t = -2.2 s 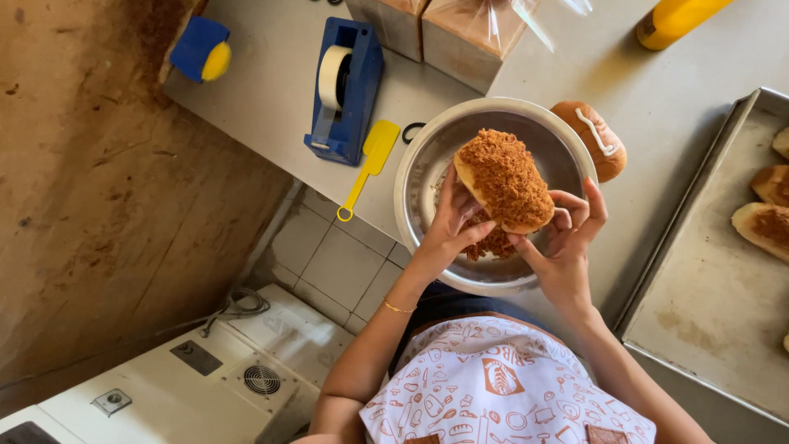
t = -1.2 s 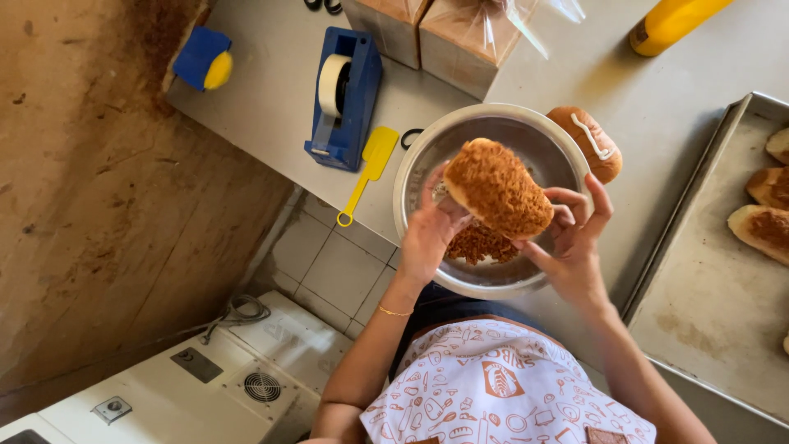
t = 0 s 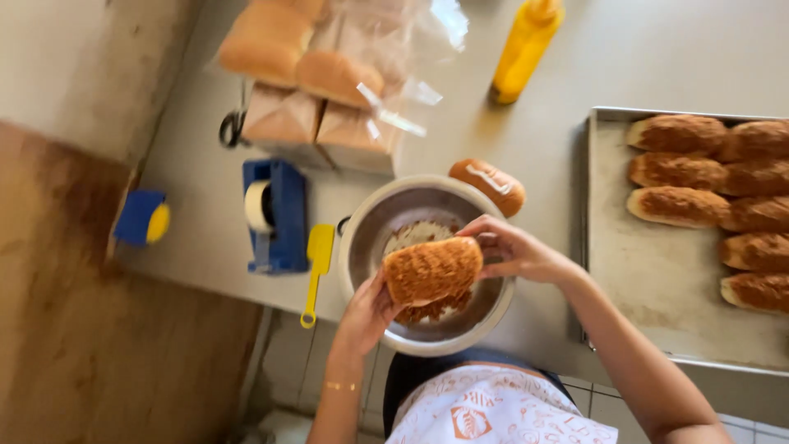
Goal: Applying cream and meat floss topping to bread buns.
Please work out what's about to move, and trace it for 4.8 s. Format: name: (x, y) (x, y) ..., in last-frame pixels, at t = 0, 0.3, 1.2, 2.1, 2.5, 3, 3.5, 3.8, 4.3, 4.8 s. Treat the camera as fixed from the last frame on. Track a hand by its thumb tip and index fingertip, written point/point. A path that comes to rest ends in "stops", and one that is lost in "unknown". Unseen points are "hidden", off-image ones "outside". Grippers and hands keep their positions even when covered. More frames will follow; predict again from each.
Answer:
bun coated with meat floss: (432, 271) (441, 255) (703, 210) (687, 198) (694, 197) (706, 217) stops
bun with white cream: (488, 186) (488, 186) (488, 186) (488, 186) (488, 186) (488, 186) (488, 186) (500, 177) (579, 169) (526, 190)
steel bowl of meat floss: (427, 265) (427, 265) (427, 265) (427, 265) (427, 265) (427, 265) (427, 265) (427, 265) (468, 248) (442, 272)
left hand: (378, 273)/(397, 268) (384, 259)/(401, 256) (628, 227)/(633, 200) (620, 208)/(618, 196) (631, 211)/(627, 196) (636, 207)/(621, 204) (509, 226)/(476, 200) (446, 261)/(410, 242) (434, 266)/(438, 244) (465, 220)/(472, 211)
right hand: (481, 277)/(460, 235) (483, 265)/(472, 220) (719, 246)/(732, 216) (707, 255)/(733, 207) (732, 255)/(759, 208) (741, 265)/(765, 218) (552, 235)/(551, 205) (521, 212)/(545, 156) (593, 198)/(613, 145) (561, 197)/(557, 174)

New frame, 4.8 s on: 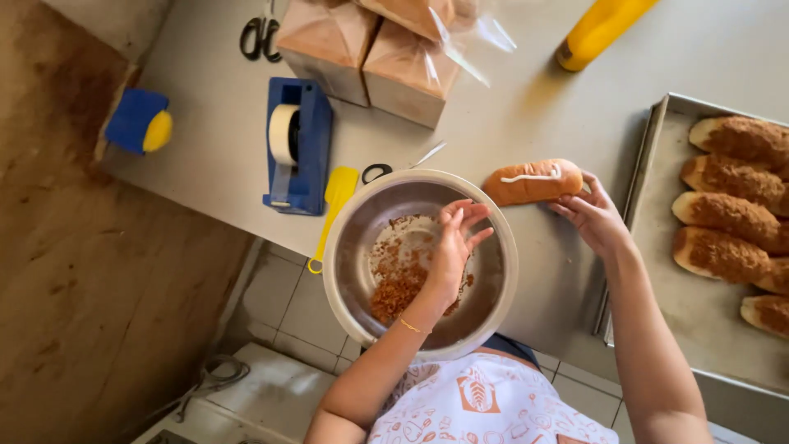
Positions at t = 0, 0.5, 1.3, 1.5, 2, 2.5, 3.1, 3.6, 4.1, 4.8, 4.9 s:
bun with white cream: (533, 183) (571, 182) (333, 346) (276, 362) (289, 325) (298, 307) (322, 296) (331, 307) (324, 323) (330, 308) (322, 300)
yellow plastic spatula: (332, 212) (332, 212) (332, 212) (337, 221) (360, 197) (345, 181) (426, 246) (409, 306) (388, 302) (379, 287) (386, 319)
steel bowl of meat floss: (420, 264) (434, 290) stops
left hand: (458, 213)/(469, 202) (311, 254)/(289, 237) (330, 313)/(367, 308) (244, 358)/(282, 314) (247, 330)/(284, 291) (255, 310)/(296, 274) (282, 297)/(327, 266) (292, 310)/(319, 269) (285, 326)/(315, 285) (283, 299)/(325, 271) (277, 294)/(324, 273)
right hand: (569, 201)/(572, 172) (585, 206)/(600, 176) (361, 321)/(330, 279) (334, 269)/(325, 251) (358, 219)/(351, 199) (346, 216)/(345, 183) (431, 286)/(416, 272) (434, 311)/(398, 306) (407, 309)/(373, 306) (412, 289)/(374, 296) (416, 315)/(384, 320)

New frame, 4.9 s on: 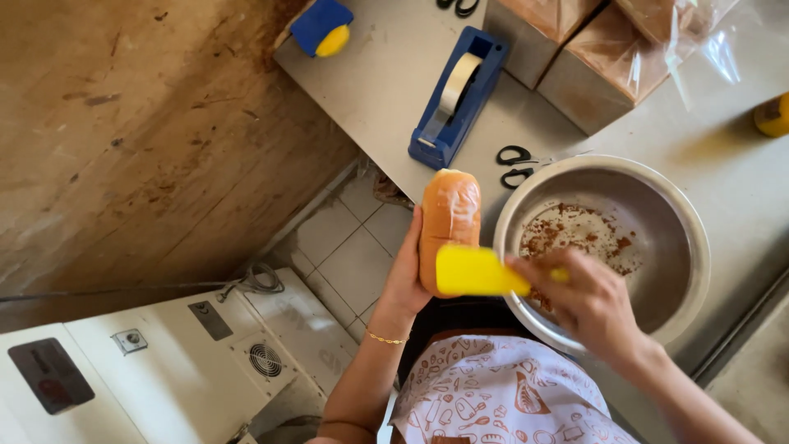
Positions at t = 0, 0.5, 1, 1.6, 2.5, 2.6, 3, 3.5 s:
yellow plastic spatula: (505, 274) (523, 285) (514, 251) (515, 245) (576, 233) (566, 219) (507, 283) (516, 254)
left hand: (416, 206)/(456, 212) (423, 216)/(439, 191) (425, 221)/(448, 195) (425, 207)/(466, 215) (431, 210)/(469, 223) (431, 211)/(470, 221) (424, 208)/(463, 215) (426, 197)/(470, 211)
right hand: (548, 277)/(518, 267) (544, 291)/(519, 268) (557, 263)/(520, 248) (540, 264)/(515, 245) (588, 228)/(566, 221) (594, 225)/(574, 220) (545, 287)/(517, 271) (543, 269)/(524, 251)

